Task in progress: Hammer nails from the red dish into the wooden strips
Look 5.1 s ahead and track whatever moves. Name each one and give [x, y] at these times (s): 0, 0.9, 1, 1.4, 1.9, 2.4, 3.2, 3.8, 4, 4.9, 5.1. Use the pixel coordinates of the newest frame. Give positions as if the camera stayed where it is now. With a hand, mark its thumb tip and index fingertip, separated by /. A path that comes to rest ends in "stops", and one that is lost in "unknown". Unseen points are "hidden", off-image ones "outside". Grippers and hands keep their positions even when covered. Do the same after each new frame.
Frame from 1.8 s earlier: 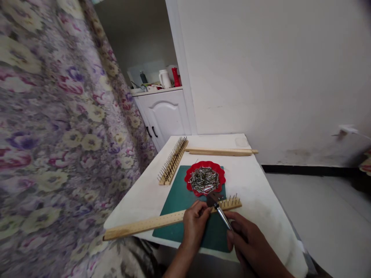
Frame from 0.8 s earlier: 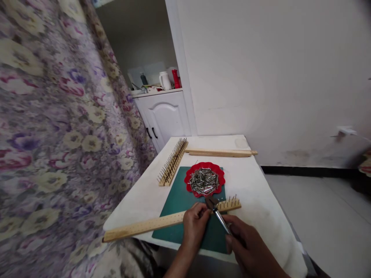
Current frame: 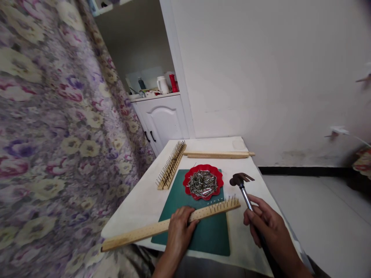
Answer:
claw hammer: [250, 207] [239, 206] [240, 206] [236, 208] [237, 208] [239, 206] [239, 209] [237, 211] [239, 211] [229, 218] [224, 224]
steel nail: hidden hidden hidden hidden hidden [219, 207] [231, 219] [231, 223] [216, 216] [210, 203] hidden
left hand: [197, 220]/[197, 212] [202, 192]/[205, 192] [203, 191]/[205, 192] [205, 191]/[207, 191] [201, 189]/[205, 188] [217, 206]/[222, 208] [230, 220]/[231, 226] [230, 225]/[231, 231] [217, 216]/[218, 221] [209, 205]/[212, 207] [209, 205]/[212, 207]
right hand: [248, 207]/[243, 196] [238, 208]/[235, 198] [238, 208]/[235, 198] [234, 210]/[231, 200] [235, 209]/[232, 198] [234, 208]/[233, 196] [235, 212]/[232, 199] [233, 214]/[231, 201] [235, 212]/[233, 200] [225, 221]/[223, 209] [221, 226]/[218, 215]

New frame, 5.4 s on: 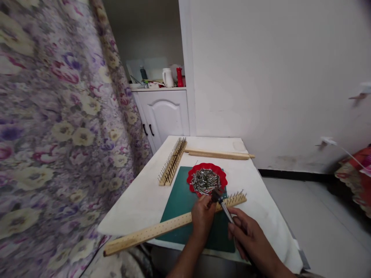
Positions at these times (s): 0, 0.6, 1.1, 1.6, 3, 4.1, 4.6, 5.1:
claw hammer: [230, 220] [232, 221] [236, 221] [237, 207] [238, 216] [250, 266] [250, 271] [254, 269]
steel nail: hidden hidden hidden [202, 197] [224, 217] [233, 272] [216, 208] hidden
left hand: [214, 202]/[216, 207] [214, 203]/[215, 207] [214, 204]/[216, 207] [200, 199]/[204, 199] [216, 218]/[220, 222] [229, 271]/[228, 268] [215, 208]/[217, 211] [211, 212]/[215, 215]
right hand: [227, 221]/[224, 210] [229, 222]/[225, 210] [233, 221]/[228, 208] [232, 205]/[229, 194] [229, 212]/[228, 198] [241, 275]/[247, 251] outside/[248, 260] outside/[252, 259]

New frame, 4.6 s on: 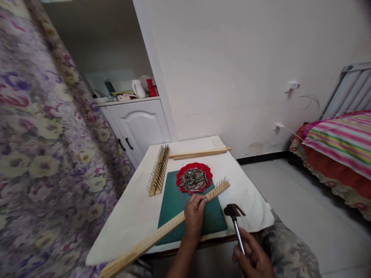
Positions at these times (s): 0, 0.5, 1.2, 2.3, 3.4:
claw hammer: [239, 237] [242, 235] [243, 242] [225, 234] [228, 232]
long wooden strip with holes, partly nailed: [175, 222] [174, 228] [174, 234] stops
left hand: [205, 199]/[207, 201] [203, 205]/[207, 206] [208, 213]/[211, 216] [208, 215]/[210, 221] [209, 217]/[211, 219]
right hand: [237, 246]/[237, 230] [239, 244]/[240, 229] [241, 253]/[240, 235] [226, 242]/[220, 227] [229, 241]/[224, 227]

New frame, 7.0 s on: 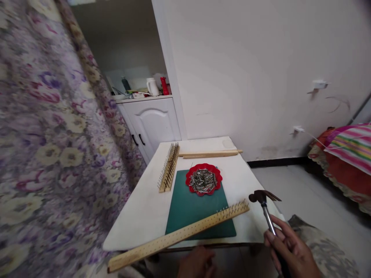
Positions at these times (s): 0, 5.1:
left hand: [212, 271]/[217, 259] [202, 189]/[203, 189]

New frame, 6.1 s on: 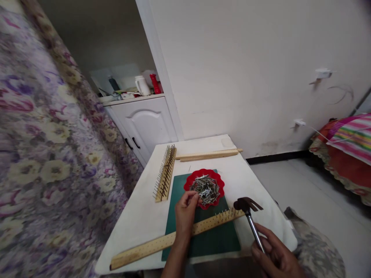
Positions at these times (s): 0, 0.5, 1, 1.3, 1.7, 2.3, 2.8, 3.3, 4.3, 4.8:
claw hammer: [256, 234] [248, 249] [249, 263] [252, 260] [256, 253] [254, 251] [244, 250] [227, 240] [241, 240] [243, 243]
steel nail: [198, 193] [232, 259] [227, 257] [224, 256] [212, 217] [213, 217] [214, 216] hidden hidden hidden
left hand: [198, 195]/[199, 195] [227, 251]/[223, 250] outside [222, 257]/[224, 260] [211, 216]/[213, 219] [212, 217]/[215, 221] [212, 218]/[215, 220] [212, 219]/[215, 224] [200, 205]/[202, 206] [198, 198]/[200, 199]
right hand: [254, 244]/[251, 226] [242, 256]/[240, 232] outside/[242, 248] [249, 275]/[245, 246] [252, 266]/[251, 241] [253, 264]/[249, 240] [242, 261]/[238, 239] [225, 244]/[220, 226] [242, 250]/[236, 233] unknown

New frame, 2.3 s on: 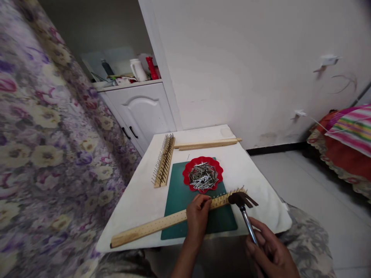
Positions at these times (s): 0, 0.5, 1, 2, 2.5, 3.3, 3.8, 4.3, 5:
claw hammer: [250, 229] [240, 227] [223, 220] [237, 219] [239, 222] [242, 227] [244, 229] [241, 229] [228, 226]
steel nail: hidden hidden hidden hidden hidden [204, 203] [211, 203] [212, 203] hidden
left hand: [209, 201]/[212, 204] [209, 201]/[212, 204] [209, 202]/[212, 207] [197, 189]/[200, 190] [196, 183]/[197, 185] [203, 203]/[204, 205] [210, 205]/[212, 207] [211, 205]/[214, 208] [211, 207]/[213, 210]
right hand: [249, 239]/[246, 219] [238, 237]/[234, 218] [222, 223]/[217, 208] [238, 227]/[233, 214] unknown

